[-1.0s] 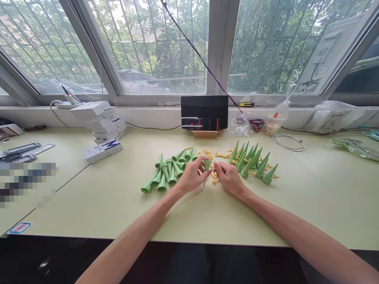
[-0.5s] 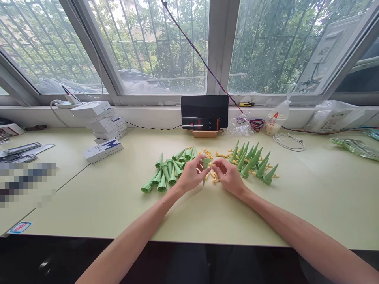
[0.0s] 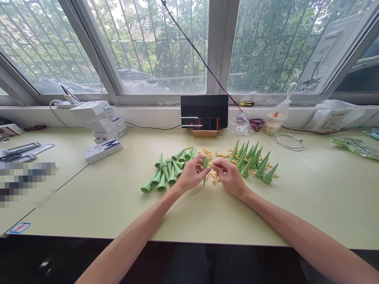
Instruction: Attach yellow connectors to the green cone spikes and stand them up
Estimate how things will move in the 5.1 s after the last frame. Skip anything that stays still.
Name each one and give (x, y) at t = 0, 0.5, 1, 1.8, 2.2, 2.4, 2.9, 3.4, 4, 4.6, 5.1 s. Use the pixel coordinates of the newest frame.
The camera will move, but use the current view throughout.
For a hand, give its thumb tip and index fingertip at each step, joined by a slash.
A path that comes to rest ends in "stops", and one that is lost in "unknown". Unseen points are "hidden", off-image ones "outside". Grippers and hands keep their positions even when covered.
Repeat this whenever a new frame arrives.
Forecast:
left hand: (211, 169)/(209, 160) (212, 168)/(206, 160) (209, 168)/(204, 167) (213, 168)/(209, 160) (213, 168)/(209, 159) (213, 168)/(209, 159) (212, 168)/(208, 158) (211, 165)/(208, 159) (209, 164)/(206, 160) (212, 164)/(208, 158) (213, 168)/(212, 159)

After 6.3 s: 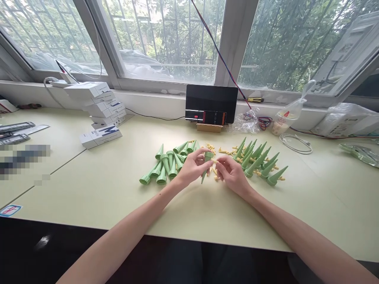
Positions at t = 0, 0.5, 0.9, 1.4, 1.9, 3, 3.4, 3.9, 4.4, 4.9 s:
right hand: (218, 163)/(217, 165) (220, 161)/(222, 173) (218, 162)/(220, 172) (217, 163)/(219, 172) (217, 163)/(219, 172) (216, 163)/(218, 172) (218, 162)/(223, 173) stops

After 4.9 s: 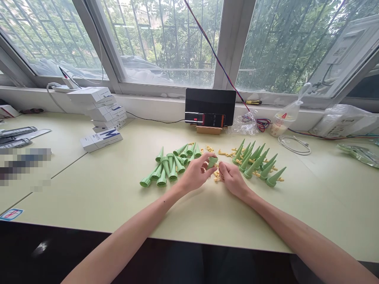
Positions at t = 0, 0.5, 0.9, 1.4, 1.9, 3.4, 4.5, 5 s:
green cone spike: (211, 164) (211, 164) (207, 168) (206, 171) (206, 171) (208, 167) (225, 160) (230, 163)
left hand: (217, 168)/(217, 159) (217, 168)/(217, 159) (215, 163)/(215, 156) (215, 162)/(217, 159) (214, 162)/(218, 159) (216, 168)/(218, 164) (213, 168)/(216, 164) (213, 168)/(216, 168)
right hand: (220, 162)/(225, 176) (219, 162)/(225, 176) (221, 161)/(220, 169) (215, 167)/(214, 164) (215, 166)/(213, 167) (220, 161)/(220, 167) (226, 159)/(225, 159) (232, 153)/(231, 155)

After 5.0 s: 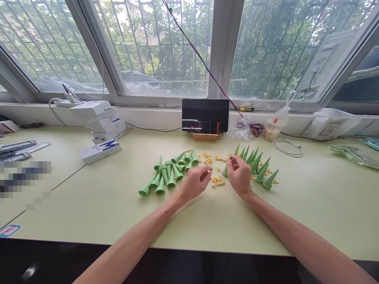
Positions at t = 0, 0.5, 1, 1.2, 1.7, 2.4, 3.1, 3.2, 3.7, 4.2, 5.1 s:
left hand: (210, 174)/(214, 174) (211, 174)/(214, 175) (211, 175)/(215, 175) (211, 175)/(215, 175) (205, 170)/(208, 170) (201, 169)/(202, 160) (197, 168)/(201, 163) (196, 167)/(202, 162) (199, 163)/(202, 156) (208, 164)/(205, 164) (213, 177)/(210, 172)
right hand: (229, 159)/(227, 160) (230, 158)/(229, 158) (229, 160)/(230, 154) (224, 164)/(223, 159) (223, 166)/(221, 162) (222, 166)/(219, 167) (218, 168)/(217, 170) (218, 169)/(217, 170) (216, 171)/(214, 171) (216, 167)/(213, 167) (216, 168)/(217, 174)

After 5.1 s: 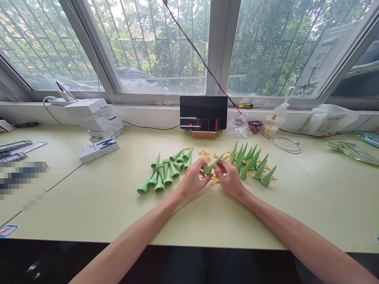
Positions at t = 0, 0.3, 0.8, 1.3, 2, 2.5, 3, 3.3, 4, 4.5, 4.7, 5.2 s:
green cone spike: (213, 165) (212, 165) (197, 151) (200, 153) (201, 154) (201, 154) (202, 155) (202, 155) (205, 158) stops
small yellow connector: hidden hidden (202, 177) (202, 177) (203, 176) (203, 175) (205, 174) (207, 172) (209, 168) stops
left hand: (211, 174)/(208, 169) (212, 175)/(210, 170) (201, 160)/(197, 155) (203, 162)/(199, 157) (204, 163)/(200, 158) (204, 163)/(200, 158) (205, 164)/(201, 159) (204, 164)/(201, 159) (206, 167)/(204, 162) stops
right hand: (214, 165)/(216, 171) (214, 165)/(215, 170) (209, 172)/(207, 171) (205, 180)/(202, 179) (206, 177)/(203, 182) (206, 176)/(204, 181) (208, 174)/(207, 181) (209, 171)/(211, 179) (214, 166)/(211, 171) stops

